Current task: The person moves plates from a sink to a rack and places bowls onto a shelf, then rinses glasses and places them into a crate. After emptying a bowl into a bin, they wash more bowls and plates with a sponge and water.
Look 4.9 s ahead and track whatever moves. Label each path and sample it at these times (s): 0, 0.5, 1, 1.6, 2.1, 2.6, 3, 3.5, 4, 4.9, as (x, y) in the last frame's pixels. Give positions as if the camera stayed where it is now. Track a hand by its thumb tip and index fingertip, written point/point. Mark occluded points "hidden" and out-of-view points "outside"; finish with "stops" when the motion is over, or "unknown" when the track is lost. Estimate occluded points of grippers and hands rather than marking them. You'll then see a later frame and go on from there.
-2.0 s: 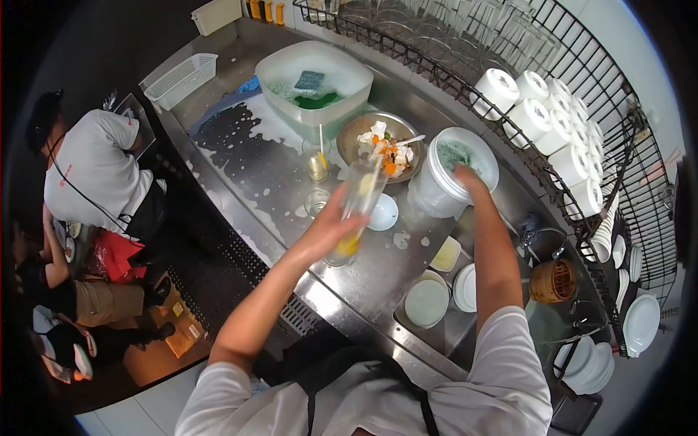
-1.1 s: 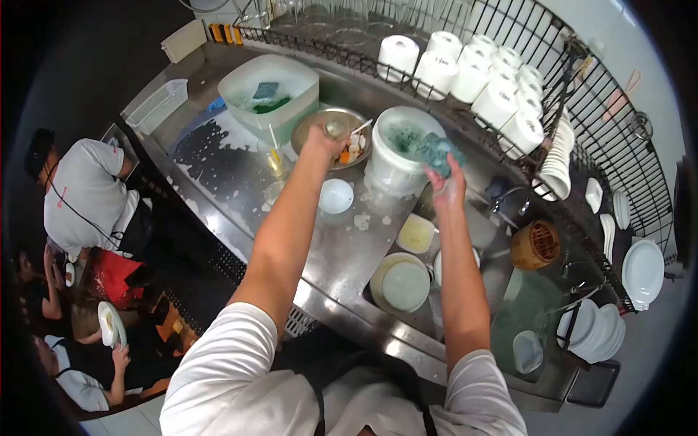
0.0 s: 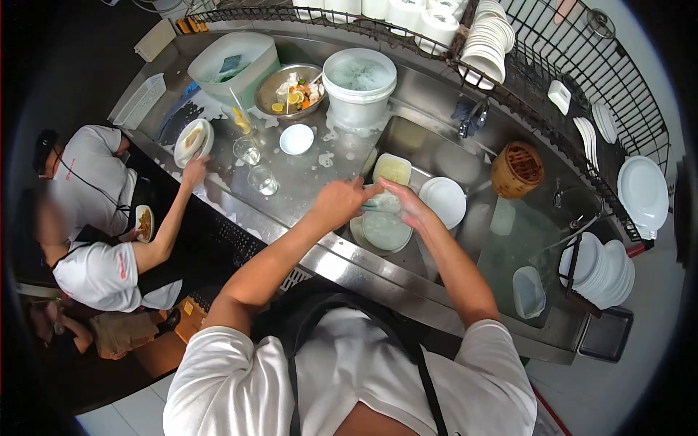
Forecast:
tall clear glass: (376, 203) (351, 207) (337, 132) (337, 125) stops
green scouring sponge: (388, 203) (359, 204) (361, 152) (382, 223) (339, 193) (315, 186) (298, 154) (343, 193) (322, 192) (360, 70)
short clear glass: (263, 181) (263, 181) (263, 181) (262, 180) (339, 203) (323, 191) (314, 158) stops
short clear glass: (248, 152) (248, 152) (248, 152) (248, 152) (248, 152) (248, 152) (247, 149) (298, 212) (319, 194) (282, 175)
left hand: (363, 215)/(379, 186) (346, 221)/(347, 194) (347, 151)/(331, 129) (270, 180)/(244, 167) (333, 183)/(346, 195) (308, 201)/(305, 169) (255, 150)/(230, 143) (287, 180)/(304, 189) (325, 204)/(319, 174) (275, 158)/(272, 150)
right hand: (382, 177)/(372, 188) (351, 209)/(354, 199) (364, 146)/(377, 146) (394, 215)/(387, 212) (336, 173)/(340, 179) (308, 196)/(315, 190) (296, 162)/(304, 152) (345, 187)/(348, 183) (309, 168)/(310, 179) (354, 75)/(364, 63)

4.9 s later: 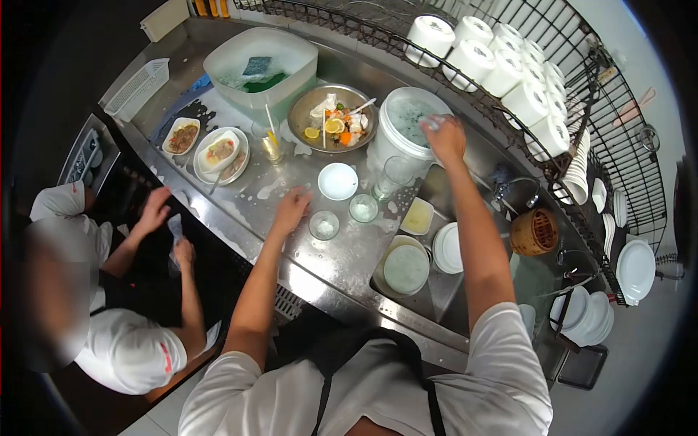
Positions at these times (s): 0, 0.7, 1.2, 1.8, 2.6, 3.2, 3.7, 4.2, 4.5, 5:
green scouring sponge: (430, 123) (475, 181) (445, 256) (447, 249) (443, 226) (449, 204) (435, 236) (439, 270) (438, 273) (433, 271)
small white bowl: (338, 181) (332, 190) (436, 249) (443, 251) (435, 247) (360, 185) (344, 182) stops
tall clear glass: (269, 143) (269, 143) (269, 143) (269, 143) (269, 143) (269, 143) (269, 143) (277, 136) (330, 122) (327, 121)
left hand: (313, 201)/(306, 188) (318, 181)/(326, 181) (433, 231)/(436, 233) (445, 233)/(444, 235) (436, 242)/(430, 238) (339, 183)/(334, 171) (307, 174)/(294, 170) (293, 147)/(275, 138) (326, 111)/(335, 118) (321, 104)/(336, 103)
right hand: (424, 128)/(433, 115) (498, 181)/(481, 170) (446, 264)/(443, 254) (445, 255)/(448, 247) (454, 240)/(443, 229) (461, 203)/(452, 195) (447, 230)/(438, 224) (452, 266)/(443, 258) (452, 272)/(442, 265) (452, 267)/(439, 260)

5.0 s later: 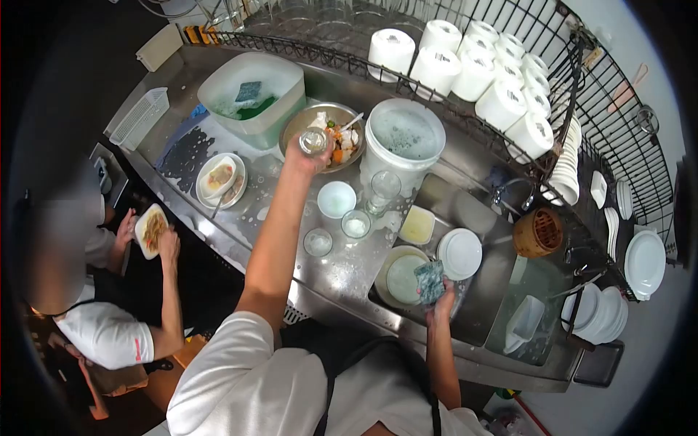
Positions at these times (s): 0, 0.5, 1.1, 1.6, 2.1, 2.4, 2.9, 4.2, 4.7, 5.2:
green scouring sponge: (430, 281) (412, 257) (433, 209) (409, 270) (411, 266) (403, 232) (411, 133) (404, 140) (407, 136) (407, 136)
tall clear glass: (314, 142) (313, 152) (381, 237) (398, 270) (402, 268) (385, 240) (292, 188) stops
square white dish: (219, 175) (219, 175) (219, 175) (219, 175) (219, 175) (219, 175) (219, 175) (303, 112) (335, 144) (441, 242)
left hand: (305, 127)/(320, 125) (304, 133)/(320, 137) (374, 232)/(394, 226) (396, 282)/(413, 259) (388, 291)/(397, 258) (364, 259)/(366, 224) (301, 206)/(291, 187) (287, 115)/(294, 101) (305, 148)/(304, 130) (215, 196)/(205, 189)
right hand: (448, 276)/(435, 270) (433, 252)/(418, 247) (438, 208)/(435, 209) (421, 263)/(415, 257) (404, 273)/(405, 261) (398, 234)/(400, 222) (405, 140)/(409, 124) (395, 146)/(412, 145) (402, 158)/(403, 153) (444, 255)/(443, 253)

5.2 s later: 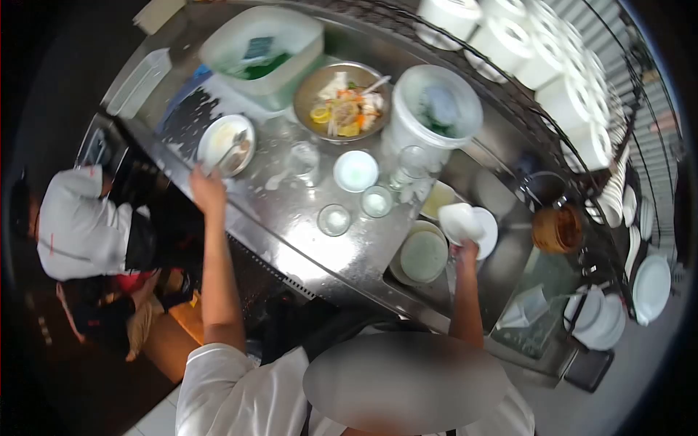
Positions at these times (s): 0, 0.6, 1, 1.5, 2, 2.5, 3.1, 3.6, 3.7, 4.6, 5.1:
square white dish: (460, 222) (439, 203) stops
shallow round white bowl: (227, 145) (227, 145) (227, 145) (227, 146) (278, 75) (352, 71) (278, 100) (465, 237) (468, 235) (451, 252) (430, 260)
metal spoon: (228, 152) (224, 133) hidden hidden hidden hidden hidden hidden hidden hidden hidden
left hand: (218, 167)/(206, 160) (218, 147)/(217, 147) (236, 76)/(236, 82) (213, 168)/(215, 161) (239, 96)/(232, 72) (316, 65)/(334, 48) (253, 133)/(251, 109) (450, 243)/(447, 221) (452, 239)/(450, 220) (424, 279)/(420, 269) (382, 332)/(382, 324)
right hand: (462, 237)/(461, 235) (443, 220)/(439, 218) (445, 243)/(442, 240) (453, 236)/(447, 233) (398, 223)/(392, 218) (443, 268)/(440, 261) (514, 200)/(522, 183) (511, 213)/(521, 203) (511, 211)/(523, 199) (468, 264)/(472, 256) (482, 234)/(473, 228)

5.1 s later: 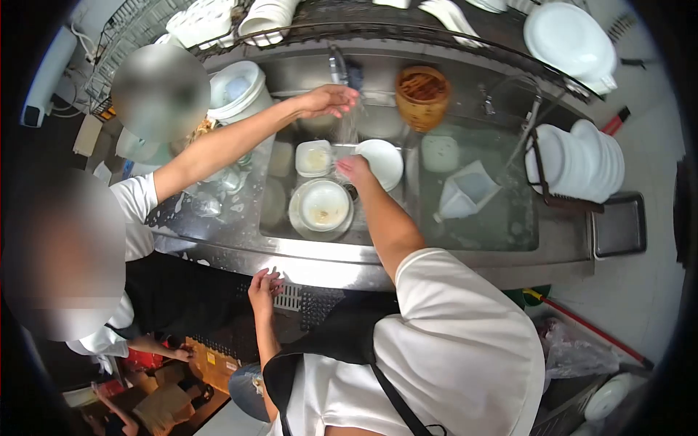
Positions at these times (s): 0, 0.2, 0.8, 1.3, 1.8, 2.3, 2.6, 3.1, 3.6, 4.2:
translucent plastic jug scoop: (467, 191) (467, 191) (478, 181) (479, 180) (472, 185) (465, 190) (455, 187) (459, 187) (447, 186) (408, 188)
left hand: (268, 276)/(269, 271) (279, 305)/(281, 301) (330, 357)/(333, 358) (379, 240)/(369, 238) (491, 123)/(484, 115) (386, 238)/(380, 233) (313, 337)/(317, 338) (348, 369)/(347, 370) (369, 213)/(363, 212) (360, 188)/(357, 188)
right hand: (351, 155)/(345, 156) (367, 176)/(367, 177) (456, 212)/(460, 201) (476, 218)/(479, 218) (478, 231)/(484, 234) (484, 219)/(486, 224) (476, 219)/(479, 216) (473, 220)/(481, 220) (479, 202)/(481, 213) (423, 186)/(435, 189)

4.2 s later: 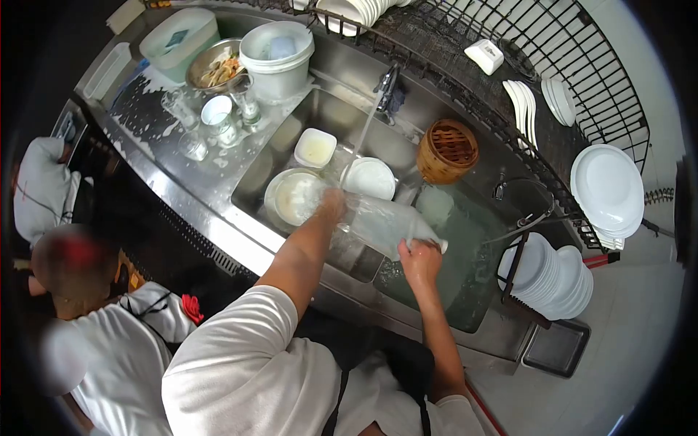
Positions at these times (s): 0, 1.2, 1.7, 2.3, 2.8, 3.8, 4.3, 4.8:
short clear glass: (226, 132) (226, 132) (226, 132) (233, 135) (425, 237) (424, 183) hidden hidden
short clear glass: (194, 147) (194, 147) (204, 139) (209, 149) (412, 239) (402, 204) hidden hidden
translucent plastic jug scoop: (387, 225) (430, 252) (472, 267) stops
left hand: (344, 201)/(341, 199) (240, 170)/(232, 157) (206, 148)/(187, 127) (166, 167)/(159, 155) (241, 179)/(243, 172) (396, 168)/(416, 180) (431, 255)/(422, 239) (437, 246)/(423, 236)
right hand: (404, 241)/(413, 249) (397, 270)/(401, 275) (338, 214)/(342, 205) (204, 163)/(213, 152) (404, 247)/(418, 251) (456, 202)/(436, 203) (445, 253)/(428, 257) (445, 255)/(431, 249)

